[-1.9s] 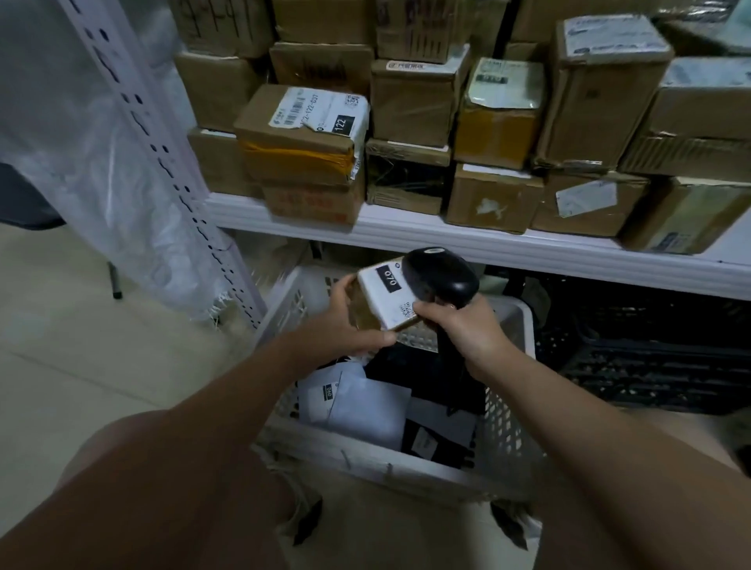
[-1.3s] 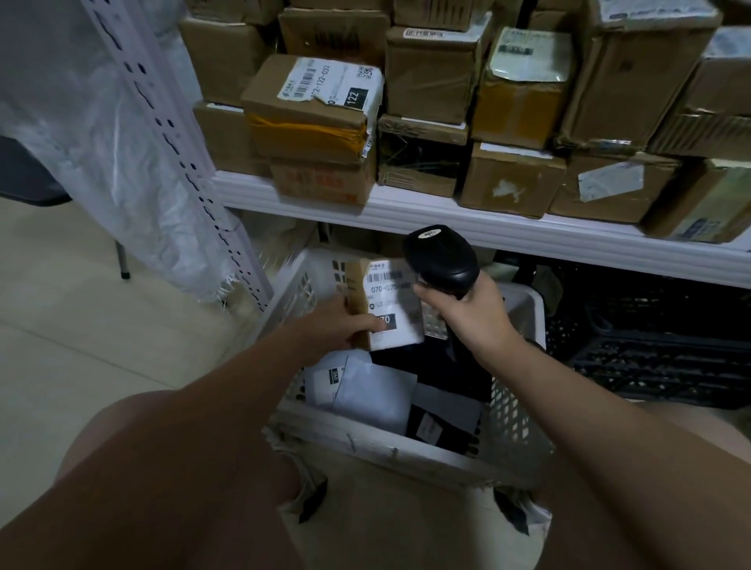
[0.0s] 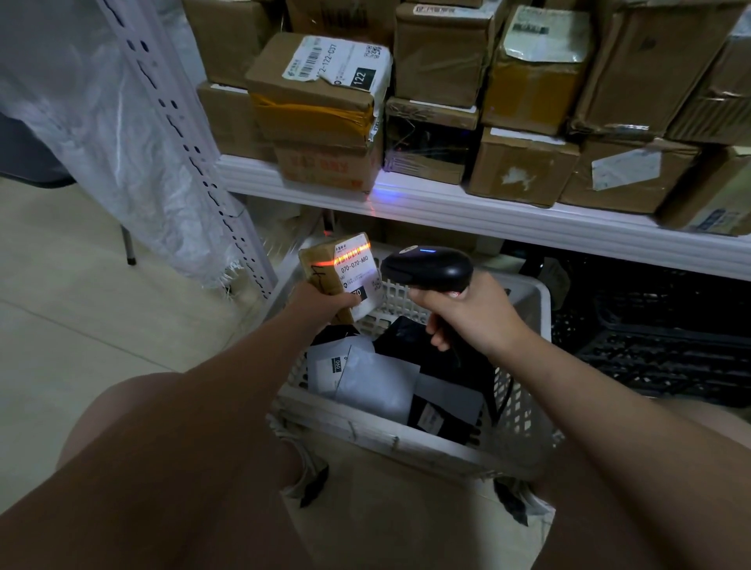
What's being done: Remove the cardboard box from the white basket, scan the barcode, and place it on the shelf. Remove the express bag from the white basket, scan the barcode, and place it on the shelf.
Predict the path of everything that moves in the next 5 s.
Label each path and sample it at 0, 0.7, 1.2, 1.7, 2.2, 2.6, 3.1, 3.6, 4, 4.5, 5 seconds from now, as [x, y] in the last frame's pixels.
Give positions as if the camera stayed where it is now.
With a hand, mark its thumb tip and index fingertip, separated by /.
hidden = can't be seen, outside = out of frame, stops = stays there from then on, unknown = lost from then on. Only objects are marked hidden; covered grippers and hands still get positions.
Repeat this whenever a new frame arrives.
black barcode scanner: [439, 282] [731, 55] outside outside [610, 295] [536, 369] [528, 423] [627, 475] [729, 457] [723, 399] [701, 410]
small cardboard box labeled 070: [343, 277] [549, 20] outside outside outside stops
white plastic basket: [405, 358] [405, 358] [405, 358] [405, 358] [405, 358] [403, 354] [419, 427] [505, 491] [602, 461] [625, 421] [633, 433]
gray express bag: [378, 383] [378, 383] [378, 383] [378, 383] [378, 383] [378, 383] [378, 383] [378, 383] [378, 383] [378, 383] [524, 469]
left hand: [359, 302]/[347, 285] [576, 33]/outside outside outside [493, 272]/[488, 261] [442, 445]/[415, 426] [463, 545]/[436, 508] outside [596, 555]/[572, 537] [603, 458]/[582, 442] [550, 423]/[540, 409]
right hand: [410, 290]/[412, 286] [639, 64]/outside outside outside [576, 308]/[586, 309] [521, 385]/[527, 374] [553, 447]/[554, 431] [658, 510]/[653, 504] [748, 489]/outside [732, 420]/[744, 429] [703, 438]/[708, 441]

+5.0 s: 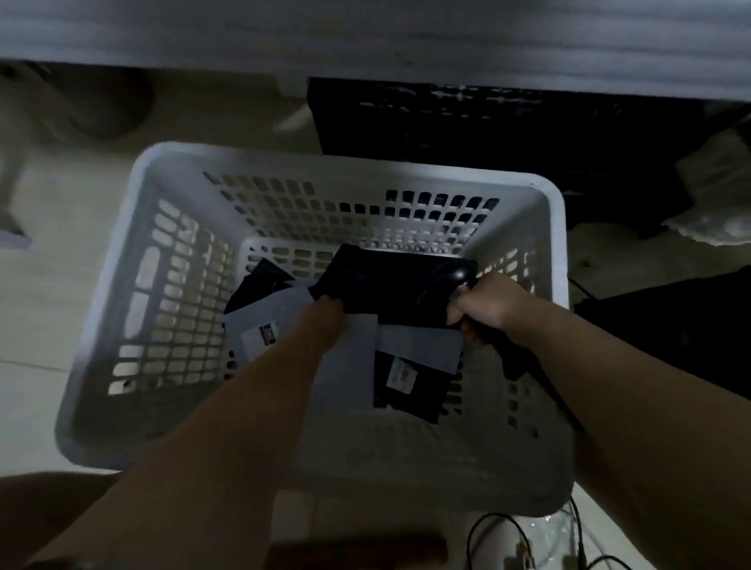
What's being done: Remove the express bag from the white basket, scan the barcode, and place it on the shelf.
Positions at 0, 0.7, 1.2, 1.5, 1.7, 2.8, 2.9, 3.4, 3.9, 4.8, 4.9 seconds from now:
black barcode scanner: [460, 288] [617, 197] outside outside outside hidden hidden hidden hidden outside outside
gray express bag: [343, 358] [403, 316] [475, 253] [519, 235] [508, 278] outside outside outside outside outside outside
left hand: [335, 319]/[336, 302] [399, 304]/[392, 278] unknown
right hand: [455, 322]/[458, 326] [522, 255]/[567, 240] [650, 135]/outside [613, 95]/outside [579, 152]/[566, 37] unknown

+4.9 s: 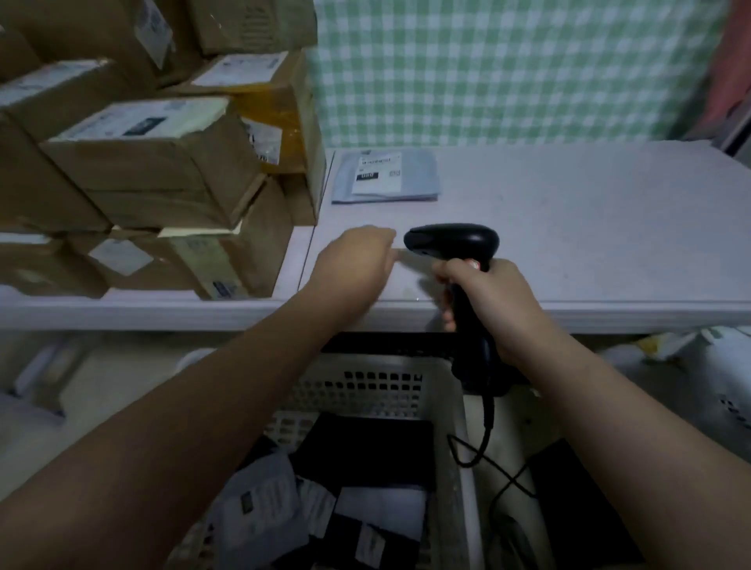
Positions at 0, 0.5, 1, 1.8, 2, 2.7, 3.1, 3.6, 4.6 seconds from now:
black barcode scanner: [462, 263] [348, 432] [340, 439] [303, 395] [296, 358] [358, 360] [389, 357] [408, 343] [413, 311]
gray express bag: [261, 508] [261, 508] [258, 514] [305, 447] [256, 448] [276, 363] [296, 339] [313, 324] [386, 224]
left hand: [393, 246]/[387, 248] [270, 477]/[284, 457] [289, 483]/[304, 458] [262, 447]/[273, 434] [230, 377]/[237, 380] [250, 343]/[255, 330] [257, 332]/[261, 320] [274, 320]/[283, 306] [348, 290]/[337, 257]
right hand: [434, 264]/[440, 282] [340, 451]/[360, 462] [333, 454]/[353, 462] [296, 438]/[317, 426] [299, 415]/[311, 401] [313, 359]/[364, 400] [336, 361]/[378, 380] [369, 338]/[369, 361] [384, 316]/[402, 337]

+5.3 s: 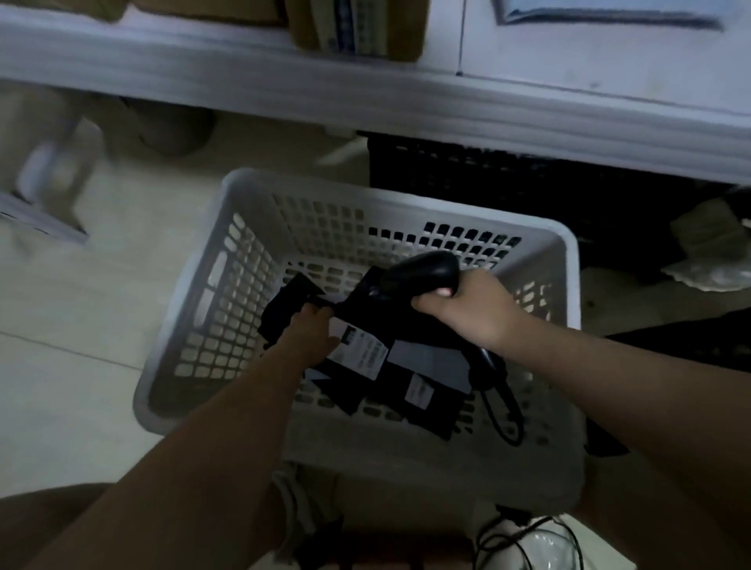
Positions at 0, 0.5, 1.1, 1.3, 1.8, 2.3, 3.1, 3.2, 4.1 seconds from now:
black barcode scanner: [428, 282] [404, 277] [412, 293] [419, 279] [593, 134] [511, 152] outside outside outside
black express bag labeled 060: [356, 349] [354, 349] [362, 348] [347, 342] [416, 292] [443, 289] [478, 5] [475, 3] [532, 40]
left hand: [337, 338]/[329, 310] [337, 337]/[310, 300] [334, 319]/[313, 309] [330, 299]/[320, 294] [324, 164]/[316, 172] [407, 266]/[368, 255] [422, 141]/[414, 89] [422, 139]/[411, 88] [459, 150]/[454, 95]
right hand: [413, 297]/[430, 316] [391, 293]/[406, 305] [401, 311]/[415, 325] [407, 294]/[414, 303] [500, 223]/[517, 183] [536, 219]/[522, 169] outside outside outside

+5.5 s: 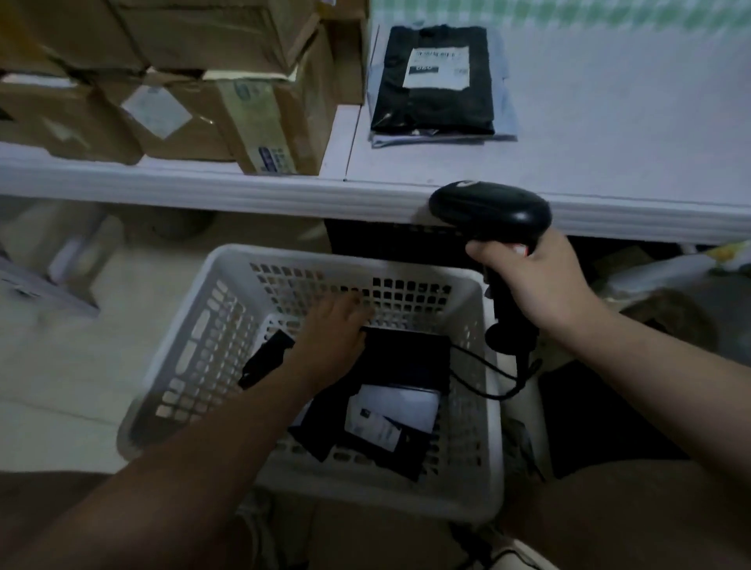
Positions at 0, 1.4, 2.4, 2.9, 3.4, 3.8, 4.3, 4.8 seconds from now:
black barcode scanner: [499, 233] [399, 314] [427, 163] [415, 190] [401, 243] [412, 236] [416, 241] [432, 245]
black express bag labeled 102: [397, 358] [362, 327] [349, 267] [295, 245] [279, 227] [279, 225] [277, 223] [274, 218]
left hand: [362, 331]/[366, 316] [354, 311]/[348, 315] [329, 222]/[282, 143] [267, 226]/[276, 208] [251, 214]/[256, 197] [251, 210]/[257, 195] [249, 209]/[253, 193] [245, 205]/[247, 197]
right hand: [460, 244]/[477, 257] [395, 328]/[413, 341] [381, 232]/[379, 200] [376, 197]/[393, 226] [366, 257]/[389, 278] [377, 250]/[391, 271] [381, 251]/[399, 276] [390, 257]/[405, 279]

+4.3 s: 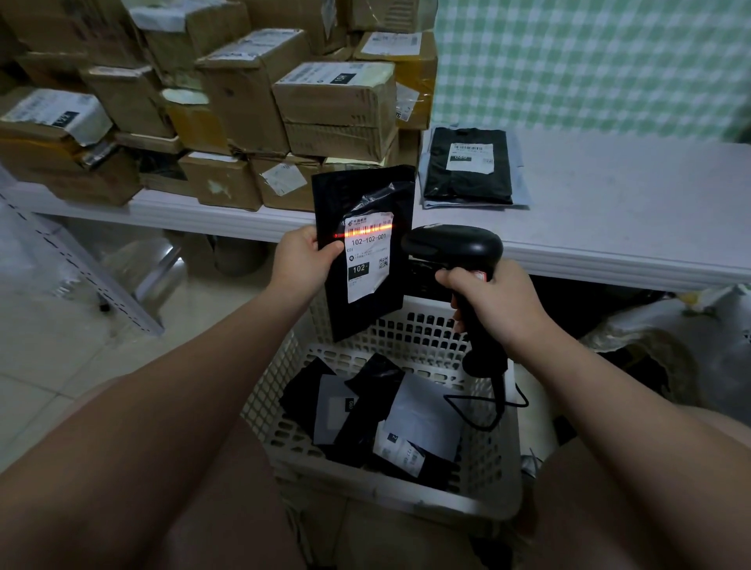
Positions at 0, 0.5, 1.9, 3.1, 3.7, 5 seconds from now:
black barcode scanner: [462, 266] [472, 269] [587, 218] [452, 332] [455, 268] [510, 230]
black express bag labeled 102: [366, 251] [364, 249] [582, 159] hidden [550, 177] [550, 177]
gray express bag: [425, 415] [425, 415] [425, 415] [431, 409] [410, 334] [423, 250]
left hand: [339, 244]/[342, 234] [336, 242]/[335, 236] [510, 202]/[497, 193] [399, 401]/[398, 398] [410, 267]/[413, 269] [386, 271]/[391, 264]
right hand: [438, 272]/[450, 288] [445, 275]/[453, 291] [557, 228]/[577, 251] [447, 343]/[460, 352] [427, 290]/[436, 271] [474, 229]/[480, 228]

